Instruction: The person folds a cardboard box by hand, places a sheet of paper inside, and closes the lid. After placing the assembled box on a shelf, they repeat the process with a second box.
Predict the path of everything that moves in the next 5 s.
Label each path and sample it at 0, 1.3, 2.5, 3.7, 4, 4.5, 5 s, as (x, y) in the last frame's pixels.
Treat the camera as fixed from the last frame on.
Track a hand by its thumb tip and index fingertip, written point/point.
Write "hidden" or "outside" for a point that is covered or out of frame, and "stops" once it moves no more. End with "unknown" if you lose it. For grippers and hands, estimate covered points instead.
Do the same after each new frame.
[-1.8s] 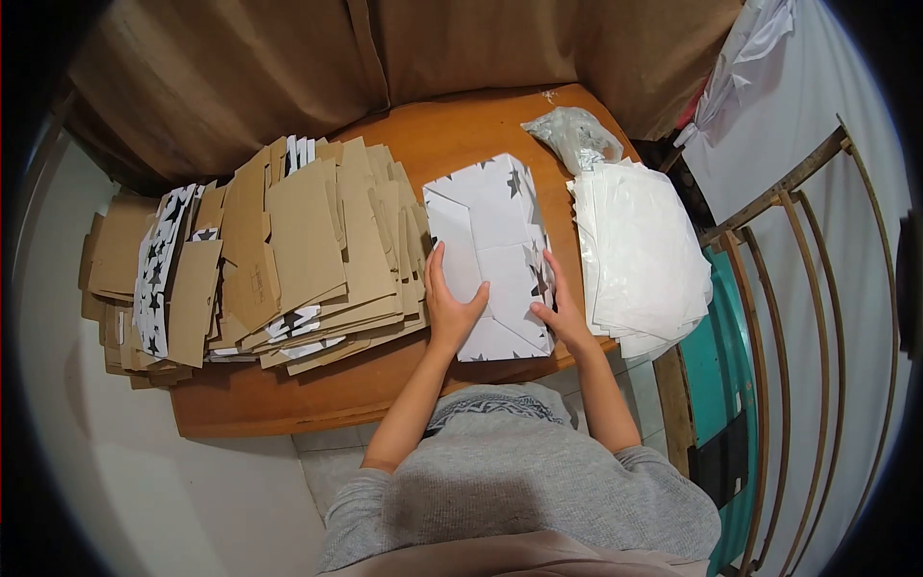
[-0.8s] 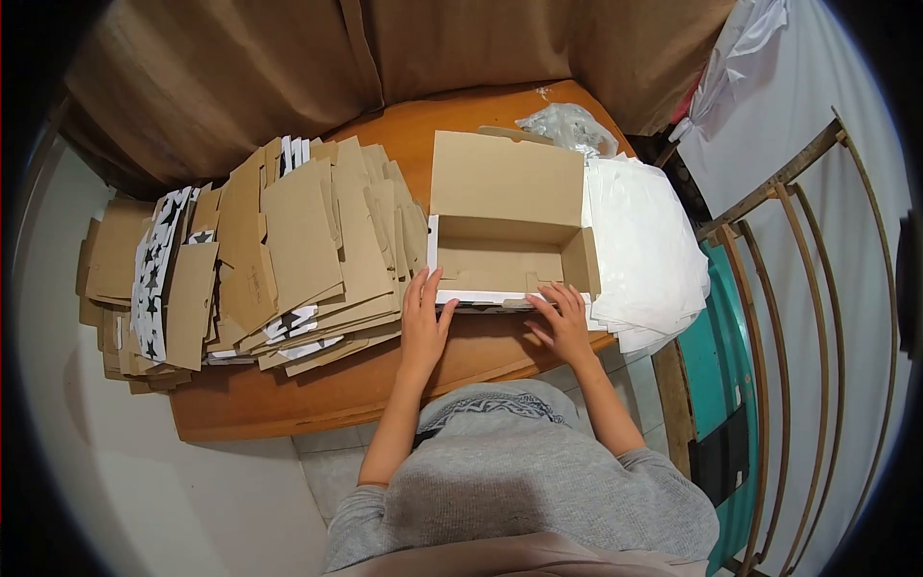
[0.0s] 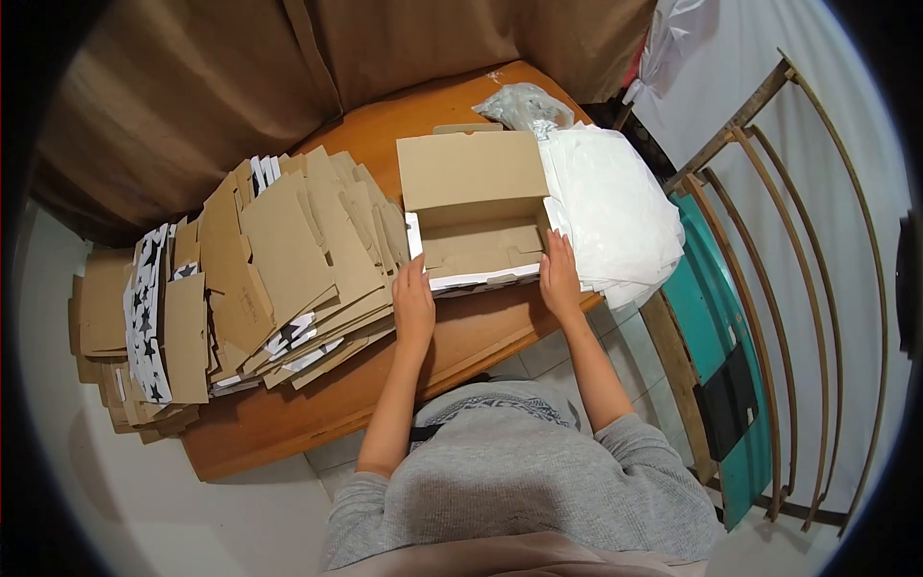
white paper sheet: hidden hidden (614, 203) (614, 202) (614, 203) (604, 185) (530, 169)
left hand: (427, 275)/(420, 256) (427, 290)/(415, 280) (584, 283)/(594, 261) (589, 282)/(580, 252) (589, 280)/(579, 249) (604, 252)/(598, 258) (520, 217)/(513, 213)
right hand: (547, 256)/(552, 231) (548, 249)/(553, 222) (612, 258)/(631, 238) (595, 283)/(599, 251) (602, 274)/(598, 254) (658, 230)/(652, 219) (621, 223)/(609, 214)

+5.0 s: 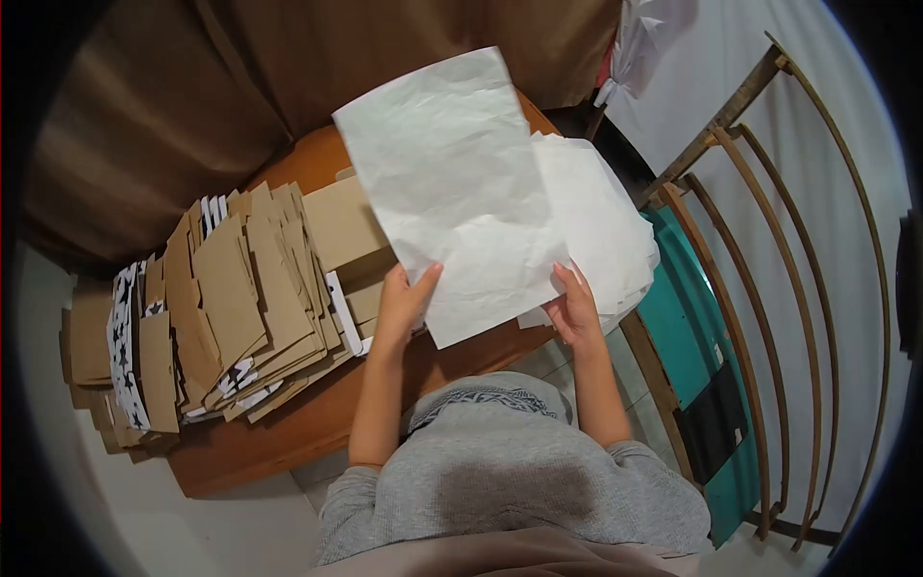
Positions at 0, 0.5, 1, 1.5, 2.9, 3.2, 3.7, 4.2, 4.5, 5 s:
star-patterned cardboard box: (361, 267) (407, 269) (408, 269) (421, 274) stops
white paper sheet: (454, 202) (409, 243) (404, 246) (418, 254) (428, 266) (429, 266) (415, 261) (411, 260) (414, 259) (426, 272)
left hand: (435, 263)/(432, 255) (378, 288)/(347, 261) (372, 303)/(346, 283) (392, 307)/(369, 287) (398, 254)/(373, 238) (385, 252)/(357, 239) (362, 253)/(338, 250) (357, 253)/(337, 256) (362, 250)/(344, 255) (419, 271)/(405, 239)
right hand: (559, 262)/(549, 248) (469, 259)/(484, 225) (504, 256)/(504, 240) (478, 267)/(477, 244) (467, 227)/(478, 196) (469, 221)/(486, 191) (439, 230)/(431, 205) (433, 249)/(422, 221) (431, 253)/(418, 221) (436, 257)/(424, 224)

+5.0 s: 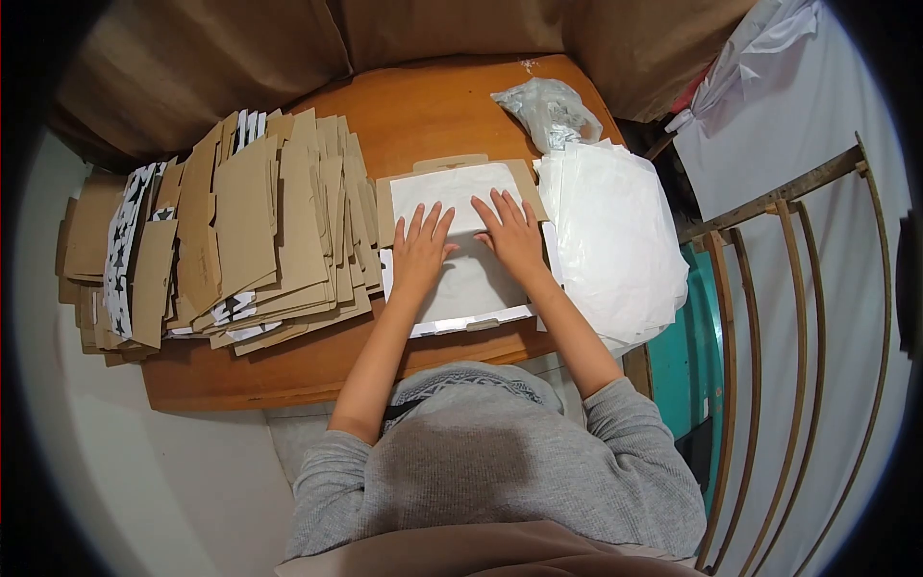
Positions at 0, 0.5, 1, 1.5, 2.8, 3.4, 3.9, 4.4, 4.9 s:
left hand: (456, 246)/(450, 209) (451, 240)/(454, 211) (449, 235)/(452, 208) (450, 242)/(464, 219) (435, 242)/(445, 207) (458, 245)/(474, 220) (447, 241)/(459, 214) (440, 241)/(457, 216) (451, 242)/(466, 218)
right hand: (476, 237)/(476, 199) (471, 234)/(471, 207) (488, 230)/(480, 210) (532, 239)/(544, 211) (491, 241)/(482, 208) (477, 245)/(479, 217) (493, 236)/(480, 210) (487, 238)/(482, 214) (477, 242)/(478, 212)

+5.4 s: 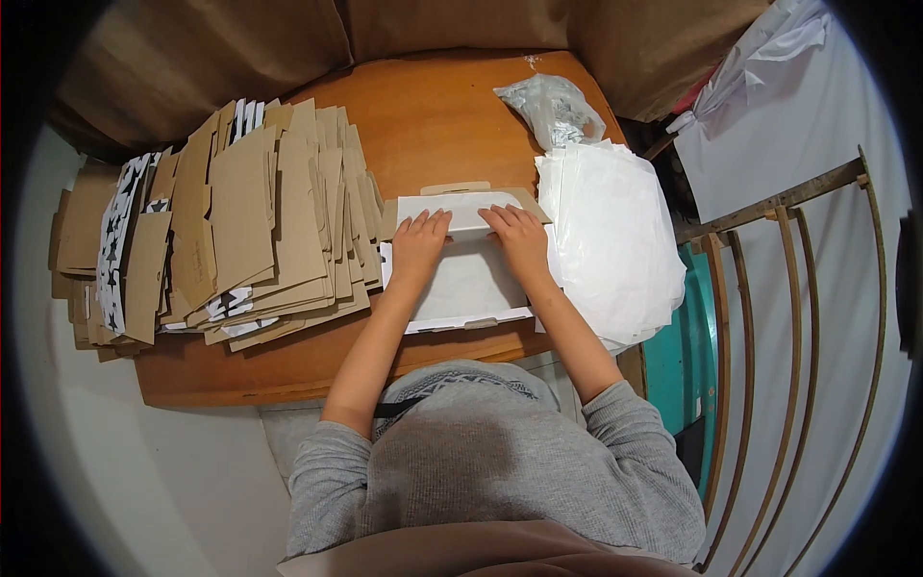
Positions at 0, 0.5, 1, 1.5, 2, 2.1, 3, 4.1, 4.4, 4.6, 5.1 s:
star-patterned cardboard box: (466, 260) (465, 258) (466, 248) (470, 252) (475, 280) (475, 281) (475, 274) (479, 264) (470, 259) (461, 253) (464, 232)
white paper sheet: (464, 254) (462, 255) (471, 310) (471, 310) (471, 310) (471, 310) (471, 310) (471, 310) (471, 310) (465, 255) (460, 236)
left hand: (448, 238)/(446, 214) (450, 244)/(444, 213) (386, 220)/(368, 210) (388, 195)/(368, 174) (412, 308)/(366, 249) (420, 306)/(382, 258) (446, 312)/(382, 290) (446, 230)/(441, 238) (453, 225)/(440, 233) (443, 219)/(445, 216) (420, 224)/(361, 198)
right hand: (493, 233)/(486, 212) (500, 237)/(488, 209) (541, 210)/(549, 196) (565, 195)/(562, 177) (581, 271)/(575, 221) (568, 266)/(570, 223) (554, 268)/(569, 233) (560, 234)/(591, 202) (512, 259)/(526, 236) (508, 242)/(508, 209) (503, 242)/(503, 200)

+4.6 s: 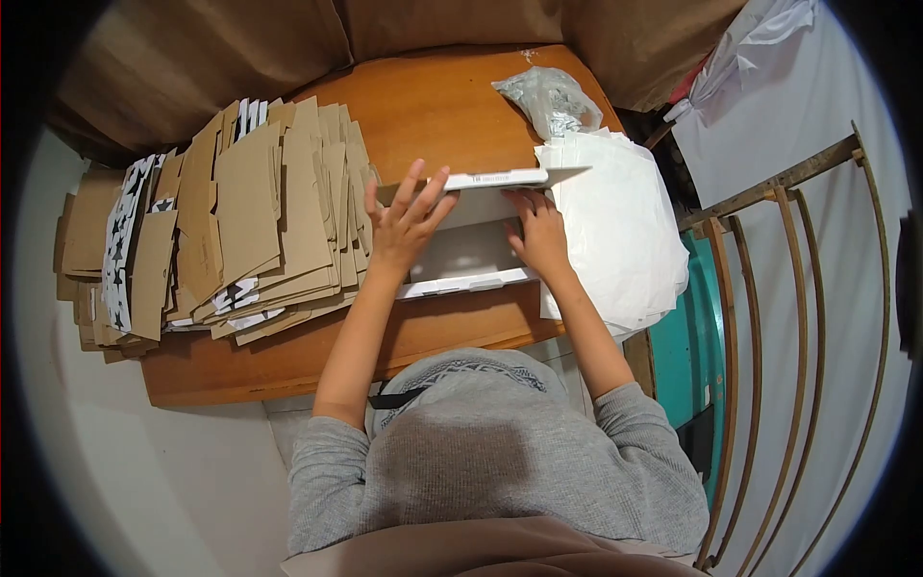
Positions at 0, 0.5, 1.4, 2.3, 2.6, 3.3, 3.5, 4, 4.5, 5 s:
star-patterned cardboard box: (464, 237) (466, 218) (469, 204) (472, 198) (469, 199) (469, 212) (475, 227) (479, 236) stops
small silica gel packet: hidden hidden hidden (566, 115) (553, 136) (421, 242) (421, 242) hidden hidden hidden
left hand: (446, 203)/(447, 199) (423, 211)/(365, 188) (403, 193)/(388, 192) (402, 191)/(389, 196) (402, 193)/(389, 196) (391, 180)/(373, 169) (385, 190)/(374, 163) (453, 292)/(436, 260) (453, 294)/(439, 262) (441, 290)/(445, 261)
right hand: (510, 227)/(509, 194) (505, 227)/(504, 185) (561, 136)/(556, 123) (565, 125)/(569, 112) (559, 140)/(559, 127) (550, 158)/(554, 142) (565, 176)/(567, 159) (541, 254)/(559, 227) (524, 282)/(537, 243) (544, 264)/(530, 246)

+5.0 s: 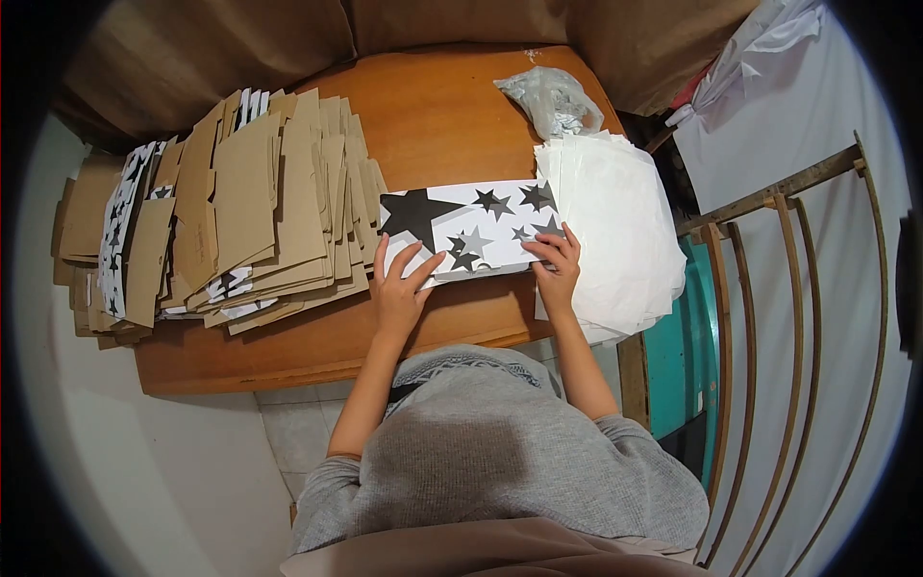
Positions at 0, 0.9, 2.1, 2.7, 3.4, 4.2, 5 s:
left hand: (434, 286)/(440, 256) (434, 278)/(442, 258) (471, 293)/(477, 277) (463, 295)/(475, 280) (466, 288)/(476, 275) (467, 289)/(475, 278) (480, 278)/(480, 261)
right hand: (540, 263)/(526, 244) (518, 269)/(516, 250) (512, 269)/(512, 253) unknown

